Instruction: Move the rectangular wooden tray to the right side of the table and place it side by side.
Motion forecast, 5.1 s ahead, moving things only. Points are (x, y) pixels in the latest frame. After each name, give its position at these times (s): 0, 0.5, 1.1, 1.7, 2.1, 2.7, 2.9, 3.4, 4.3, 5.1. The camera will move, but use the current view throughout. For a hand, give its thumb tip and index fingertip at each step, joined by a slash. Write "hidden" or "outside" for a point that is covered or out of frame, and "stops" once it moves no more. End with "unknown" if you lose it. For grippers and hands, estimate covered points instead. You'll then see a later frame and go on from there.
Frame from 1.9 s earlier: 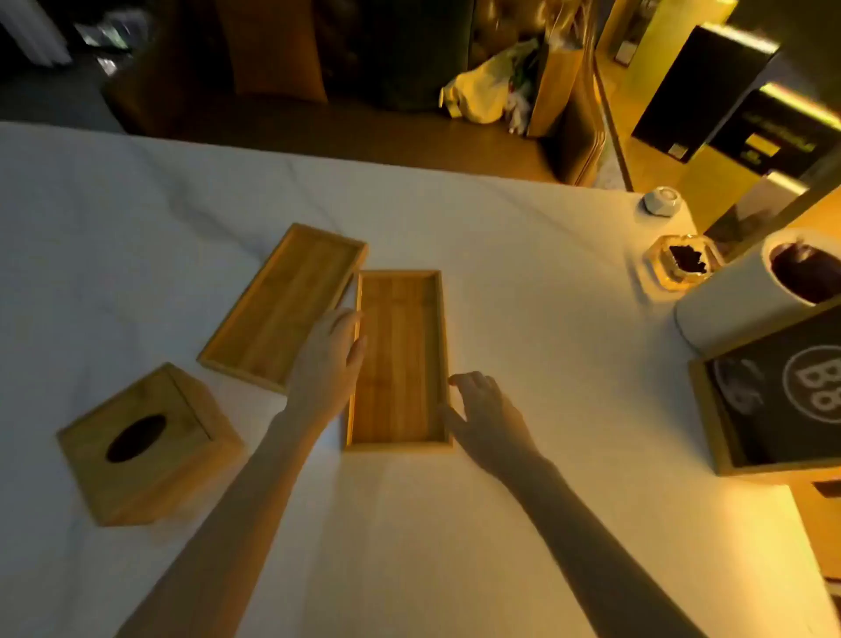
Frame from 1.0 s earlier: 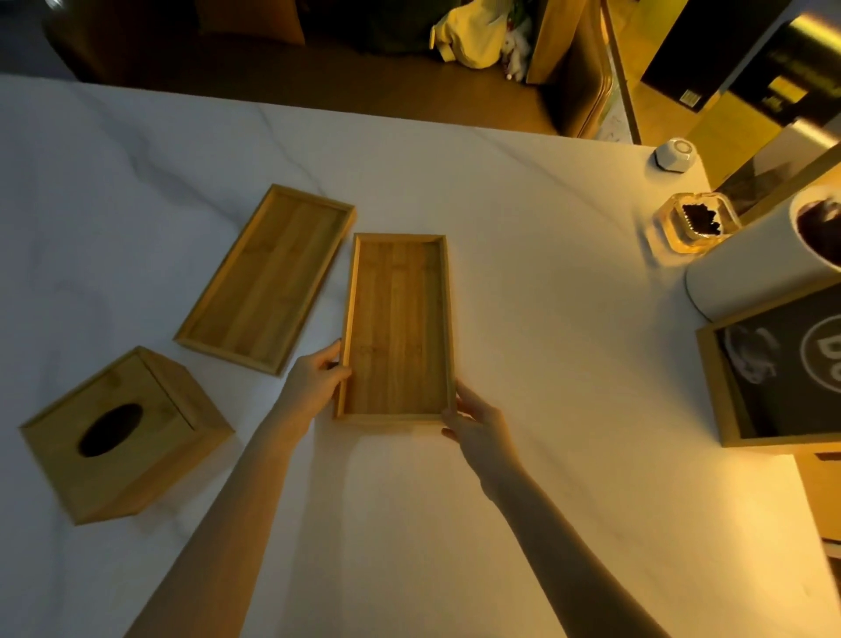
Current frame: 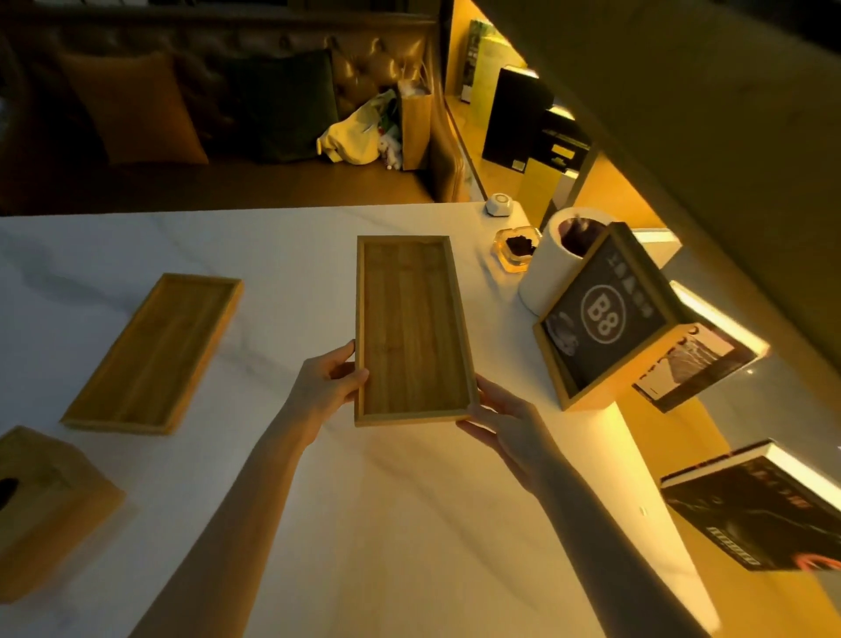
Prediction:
rectangular wooden tray: (411, 326) (479, 329) (485, 337) (488, 344) (487, 342) (491, 342) (491, 342) (498, 344) stops
left hand: (366, 370)/(360, 342) (441, 359)/(430, 339) (449, 361)/(440, 343) (455, 370)/(451, 354) (455, 371)/(448, 357) (485, 420)/(452, 395) (486, 432)/(459, 395) (501, 429)/(471, 397) (485, 413)/(479, 398) (185, 346)/(181, 323)
right hand: (464, 403)/(462, 377) (523, 396)/(524, 374) (527, 392)/(528, 377) (540, 402)/(537, 388) (541, 404)/(538, 387) (514, 430)/(519, 414) (520, 429)/(524, 408) (531, 430)/(537, 414) (531, 417)/(531, 399) (253, 345)/(260, 323)

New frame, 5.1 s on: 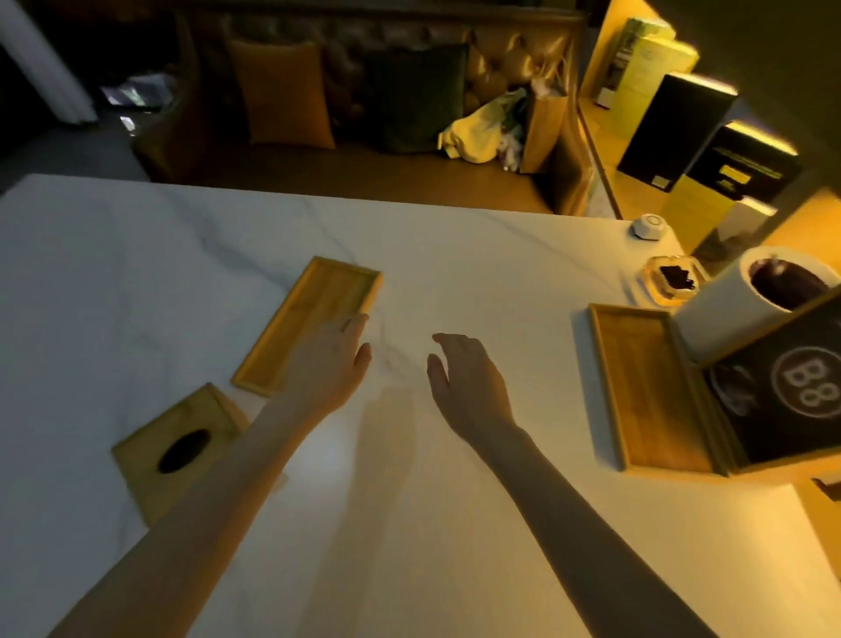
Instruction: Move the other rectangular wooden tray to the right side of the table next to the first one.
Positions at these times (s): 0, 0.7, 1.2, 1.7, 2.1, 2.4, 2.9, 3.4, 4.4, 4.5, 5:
rectangular wooden tray: (307, 326) (322, 336) (316, 330) (346, 322) (408, 320) (476, 328) (550, 365) (552, 371) stops
left hand: (367, 340)/(361, 316) (272, 354)/(260, 344) (260, 343)/(272, 343) (292, 349)/(302, 336) (351, 366)/(354, 344) (432, 377)/(437, 357) (520, 406)/(518, 391) (523, 406)/(540, 393) (514, 414)/(504, 391) (513, 414)/(504, 392) (543, 475)/(519, 439)
right hand: (434, 352)/(436, 329) (318, 396)/(344, 367) (313, 373)/(312, 362) (373, 367)/(376, 356) (452, 387)/(451, 362) (531, 409)/(528, 381) (615, 443)/(608, 427) (610, 439)/(612, 421) (605, 445)/(602, 431) (600, 448)/(597, 435) (602, 496)/(607, 447)

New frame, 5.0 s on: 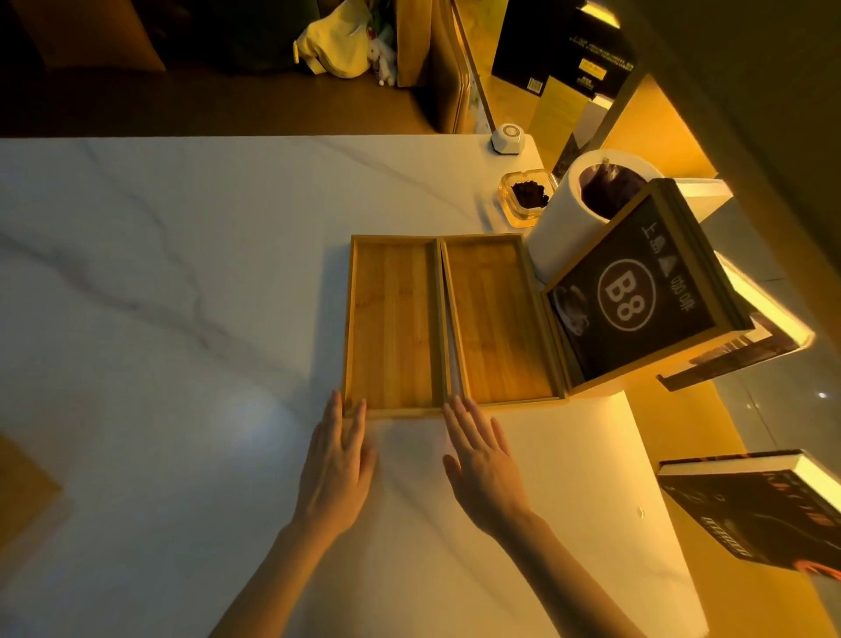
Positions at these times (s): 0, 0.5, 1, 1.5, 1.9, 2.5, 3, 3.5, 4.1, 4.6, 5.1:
left hand: (378, 437)/(359, 401) (390, 445)/(369, 401) (390, 453)/(371, 402) (465, 457)/(450, 408) (489, 439)/(461, 400) (481, 430)/(463, 391) (481, 431)/(464, 390) (388, 388)/(367, 360) (358, 392)/(345, 362) stops
right hand: (438, 446)/(443, 395) (445, 449)/(458, 396) (446, 449)/(457, 398) (494, 432)/(511, 385) (516, 435)/(536, 396) (517, 427)/(536, 387) (512, 426)/(528, 386) (459, 391)/(458, 360) (436, 409)/(450, 363) stops

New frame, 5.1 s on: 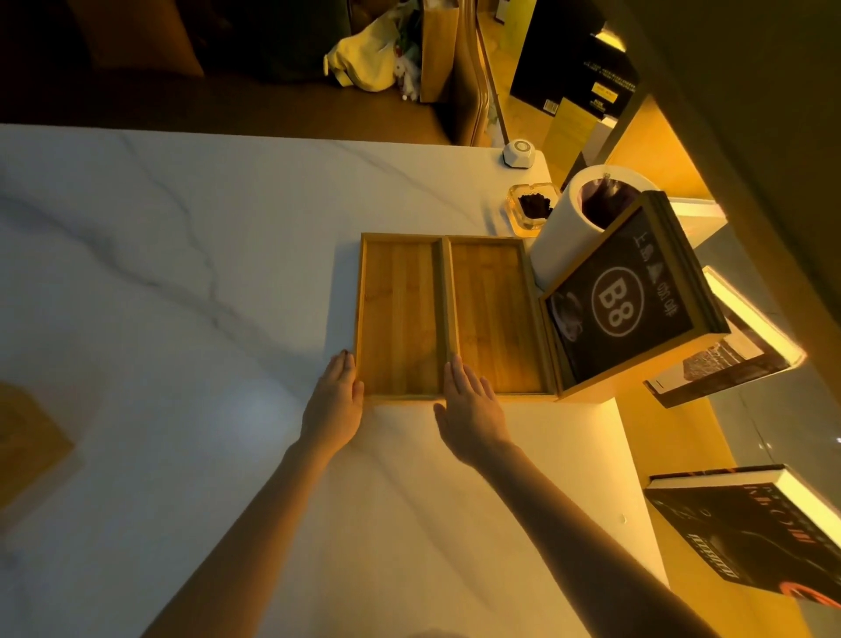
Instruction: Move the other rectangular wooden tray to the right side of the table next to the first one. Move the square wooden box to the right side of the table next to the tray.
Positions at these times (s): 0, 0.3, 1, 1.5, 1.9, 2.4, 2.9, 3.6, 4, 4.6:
square wooden tissue box: (22, 441) (22, 441) (22, 441) (7, 443) (37, 418) (158, 341) (385, 351) (555, 440) (557, 459) (560, 462)
left hand: (359, 379)/(349, 352) (310, 375)/(298, 403) outside outside outside (3, 356)/(7, 336) (312, 370)/(316, 335) (536, 447)/(509, 400) (540, 470)/(523, 426) (550, 484)/(512, 411)
right hand: (432, 398)/(445, 359) (404, 362)/(412, 361) (17, 402)/(35, 364) outside/(9, 443) outside/(31, 437) (124, 371)/(157, 369) (409, 391)/(417, 411) (619, 492)/(618, 475) (626, 504)/(630, 481) (640, 500)/(648, 475)

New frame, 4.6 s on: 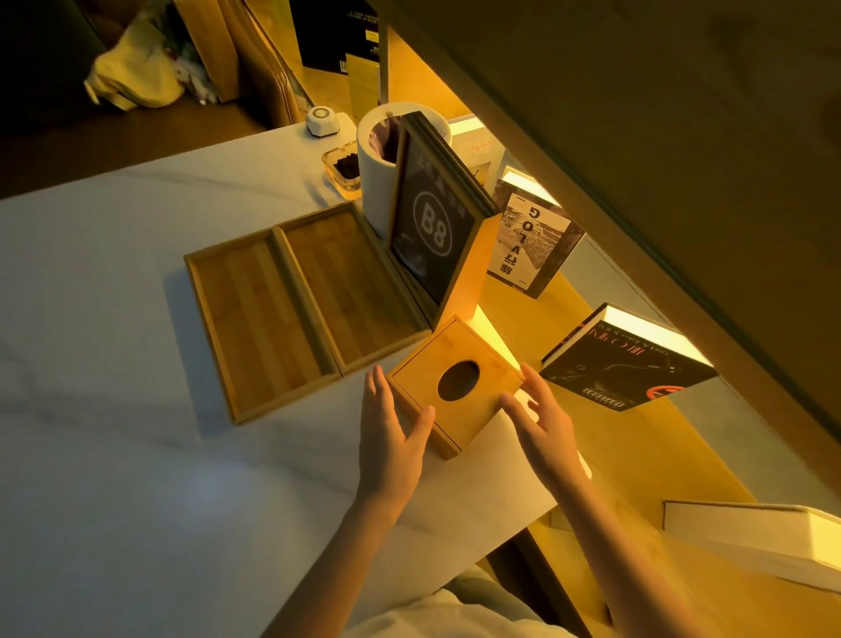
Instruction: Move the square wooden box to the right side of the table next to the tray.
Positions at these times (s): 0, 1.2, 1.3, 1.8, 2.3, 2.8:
square wooden tissue box: (456, 384) (455, 387) (456, 385) (467, 365) (479, 348) (482, 346)
left hand: (432, 405)/(380, 360) (437, 431)/(403, 367) (436, 428)/(403, 364) (450, 398)/(421, 340) (463, 380)/(432, 324) (465, 376)/(435, 323)
right hand: (496, 381)/(512, 358) (440, 435)/(484, 385) (438, 429)/(487, 385) (453, 411)/(499, 365) (466, 392)/(507, 345) (466, 387)/(507, 346)

